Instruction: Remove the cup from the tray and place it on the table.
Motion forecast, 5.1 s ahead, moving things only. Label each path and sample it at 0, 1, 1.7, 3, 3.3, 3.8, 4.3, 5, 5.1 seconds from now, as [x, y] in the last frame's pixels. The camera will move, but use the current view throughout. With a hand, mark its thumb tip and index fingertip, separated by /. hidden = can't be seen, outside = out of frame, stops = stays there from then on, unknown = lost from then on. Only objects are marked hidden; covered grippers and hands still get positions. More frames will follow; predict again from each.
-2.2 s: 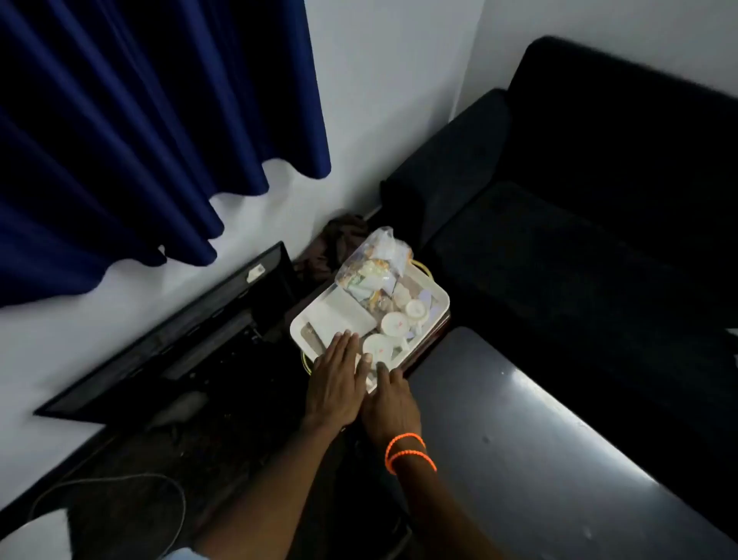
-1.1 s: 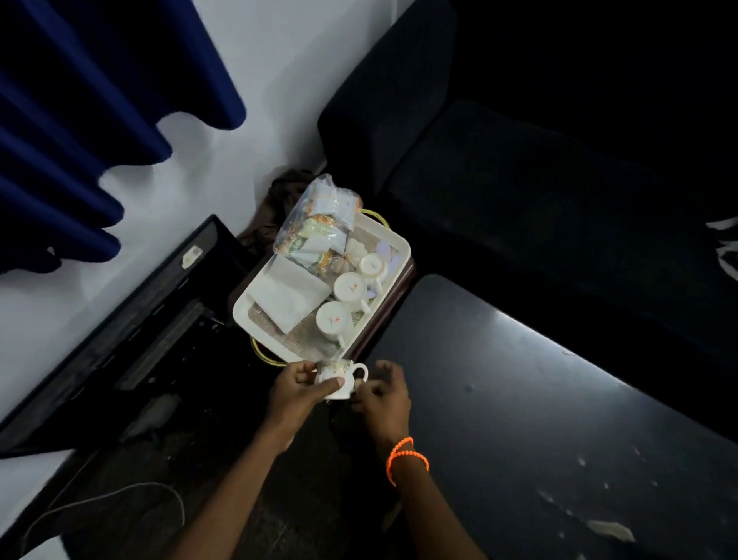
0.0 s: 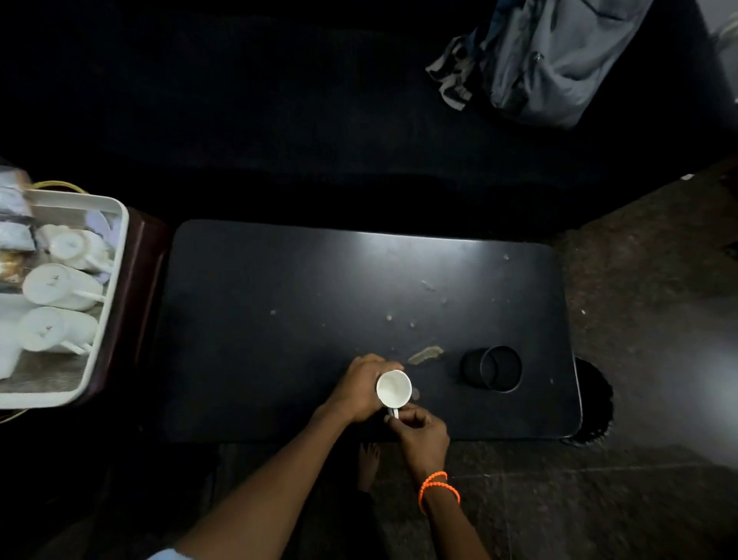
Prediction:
white patterned cup: [393, 389] [407, 400] stops
plain white mug: [55, 330] [55, 330] [51, 336] [332, 398] [336, 402] [330, 403] stops
plain white mug: [60, 286] [60, 286] [60, 286] [60, 286] [60, 286] [60, 286] [57, 281] [58, 291] [80, 294]
left hand: [394, 399]/[402, 376] [217, 352]/[219, 335] [41, 312]/[46, 338] [318, 409]/[337, 380] [321, 414]/[344, 384] [272, 385]/[303, 348] [69, 278]/[26, 275] [31, 282]/[40, 284] [48, 292]/[64, 282]
right hand: [385, 424]/[392, 424] [235, 420]/[254, 427] [62, 346]/[58, 360] [323, 430]/[329, 428] [324, 435]/[329, 436] [319, 410]/[336, 426] [94, 346]/[113, 315] [80, 260]/[78, 292] [103, 249]/[98, 287]

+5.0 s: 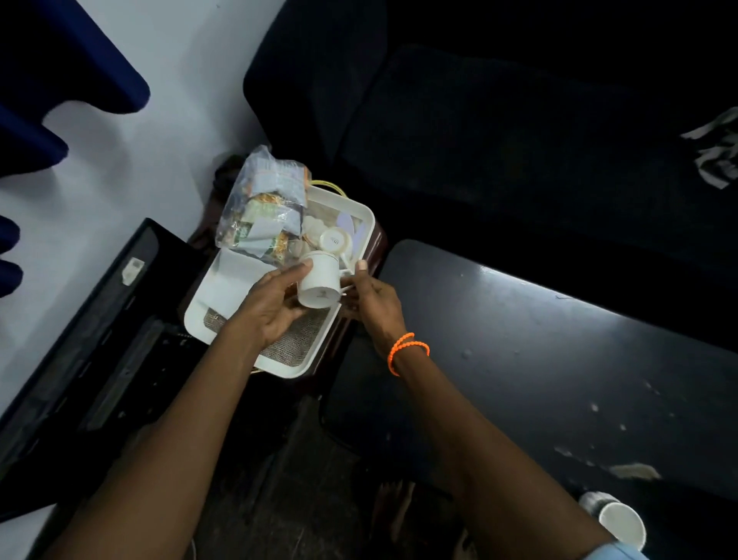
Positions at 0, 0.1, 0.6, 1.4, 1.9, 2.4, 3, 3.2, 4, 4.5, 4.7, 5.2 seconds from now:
plain white mug: [319, 279] [338, 289] [475, 347] [534, 398] stops
white patterned cup: [334, 242] [334, 242] [334, 242] [334, 242] [334, 242] [329, 239] [323, 254] [326, 249] [561, 321] [646, 425] [639, 432] [627, 435]
left hand: [313, 269]/[309, 269] [329, 283]/[333, 275] [491, 376]/[467, 336] [541, 428]/[536, 387] [535, 425]/[508, 351] [351, 242]/[327, 233] [337, 235]/[326, 242] [335, 240]/[334, 239] [587, 361]/[564, 312] [655, 465]/[646, 423] [642, 461]/[634, 430] [615, 465]/[607, 423]
right hand: [359, 263]/[338, 287] [384, 259]/[356, 287] [493, 311]/[477, 337] [550, 361]/[532, 378] [567, 346]/[554, 360] [379, 261]/[377, 278] [352, 230]/[337, 263] [366, 223]/[345, 259] [587, 299]/[557, 314] [630, 441]/[649, 422] [630, 448]/[644, 429] [610, 455]/[633, 431]

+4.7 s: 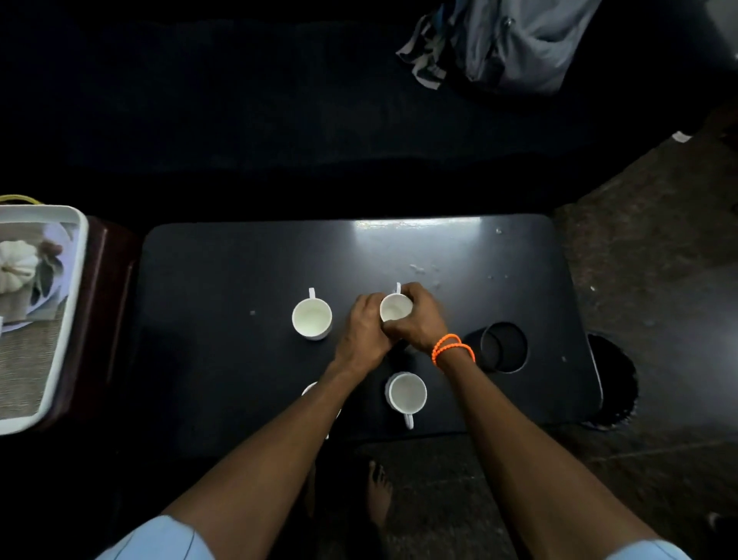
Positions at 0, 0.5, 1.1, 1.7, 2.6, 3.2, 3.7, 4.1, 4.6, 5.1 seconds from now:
plain white mug: [311, 391] [311, 391] [326, 401] [330, 396] [329, 397] [323, 395] [323, 395] [330, 399] [328, 400] [324, 402]
left hand: [398, 330]/[390, 308] [388, 345]/[376, 313] [341, 421]/[313, 372] [340, 419]/[317, 370] [361, 417]/[315, 363] [329, 335]/[310, 292] [349, 382]/[308, 347] [340, 417]/[319, 372] [352, 414]/[311, 366] [182, 360]/[154, 340]
right hand: [384, 325]/[397, 304] [379, 338]/[393, 310] [383, 407]/[405, 372] [389, 412]/[405, 383] [376, 399]/[410, 373] [378, 326]/[398, 303] [375, 374]/[411, 343] [390, 419]/[412, 383] [369, 407]/[414, 368] [213, 352]/[224, 317]

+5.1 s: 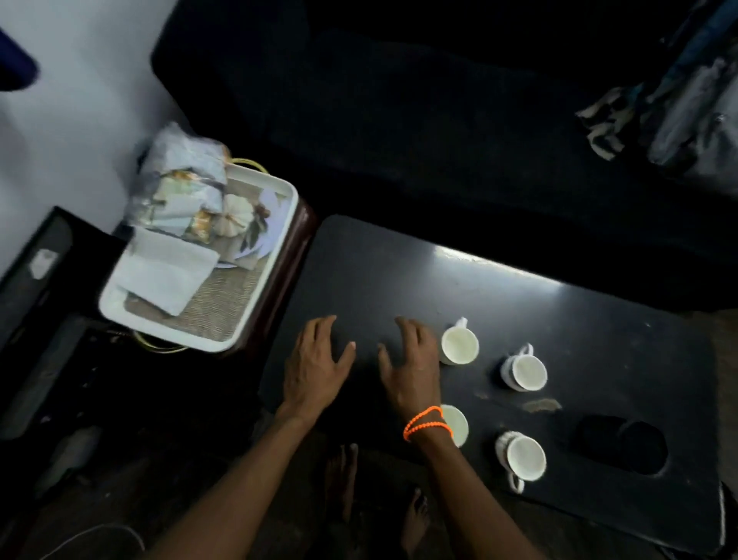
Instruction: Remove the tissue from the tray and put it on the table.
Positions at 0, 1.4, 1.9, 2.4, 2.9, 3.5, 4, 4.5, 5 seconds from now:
white paper tissues: [165, 269] [226, 267] [293, 277] [380, 290] [531, 375] [646, 480] [623, 446] [622, 433] [618, 444]
left hand: [352, 345]/[332, 318] [158, 275]/[180, 298] [267, 269]/[270, 260] [380, 295]/[378, 279] [545, 384]/[540, 373] [675, 486]/[669, 485] [656, 452]/[657, 453] [629, 435]/[622, 430] [642, 414]/[618, 431]
right hand: [382, 348]/[397, 321] [217, 254]/[216, 252] [300, 239]/[302, 260] [408, 291]/[409, 294] [582, 414]/[589, 387] [720, 535]/[712, 492] [675, 462]/[680, 458] [681, 459]/[680, 456] [702, 452]/[660, 459]

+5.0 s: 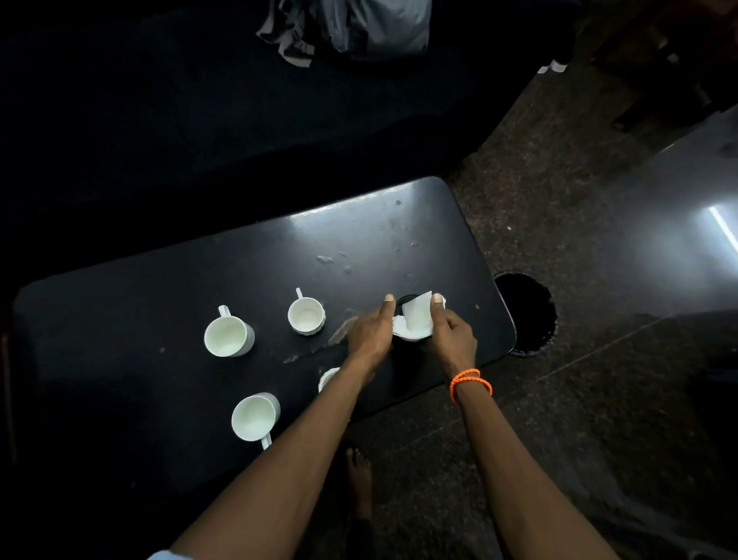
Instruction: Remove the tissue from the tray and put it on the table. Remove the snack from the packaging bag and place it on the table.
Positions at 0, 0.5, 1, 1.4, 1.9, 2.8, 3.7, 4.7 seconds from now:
white paper tissues: [416, 318] [414, 325] [436, 319] stops
clear zip bag: outside outside outside outside outside outside outside [96, 311]
left hand: [390, 293]/[397, 313] [382, 304]/[391, 320] [332, 300]/[344, 312] [138, 320]/[158, 323] outside outside outside [64, 305]/[55, 292]
right hand: [437, 296]/[421, 319] [438, 304]/[428, 316] [355, 284]/[381, 273] [168, 310]/[198, 287] outside outside outside [36, 302]/[52, 290]

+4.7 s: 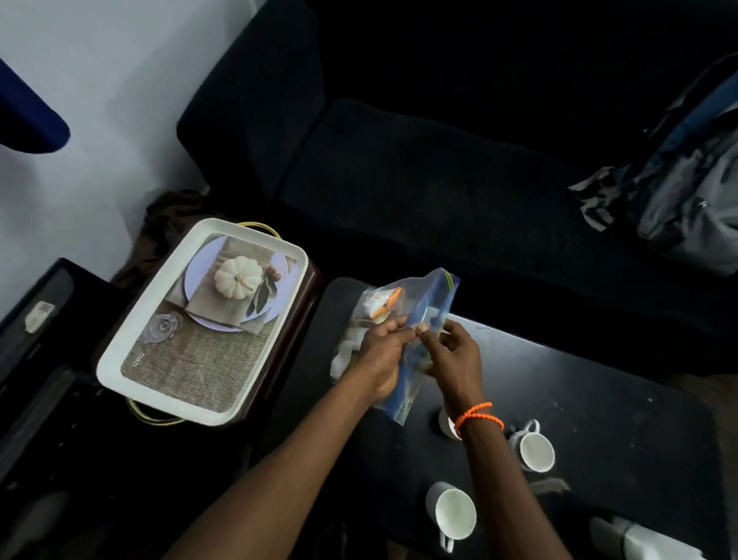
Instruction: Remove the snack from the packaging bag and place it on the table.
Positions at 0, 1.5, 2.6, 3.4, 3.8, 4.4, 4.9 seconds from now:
clear zip bag: [394, 335] [370, 318] [355, 328] [362, 324] [381, 361] [327, 317] [366, 305]
green snack packet: hidden [468, 330] hidden [422, 347] stops
white and brown snack packet: hidden [357, 336] [388, 304] [398, 377] stops
orange snack packet: [379, 305] [359, 302] [346, 310] [340, 299] [374, 305] [418, 313] [415, 341]
left hand: [417, 335]/[422, 324] [337, 268]/[336, 264] [312, 285]/[312, 283] [326, 290]/[327, 289] [345, 329]/[347, 328] [274, 278]/[281, 285] [321, 280]/[330, 283]
right hand: [419, 329]/[425, 324] [482, 331]/[488, 331] [386, 316]/[400, 317] [437, 306]/[448, 305] [327, 322]/[338, 329] [419, 338]/[434, 304] [385, 353]/[418, 301]

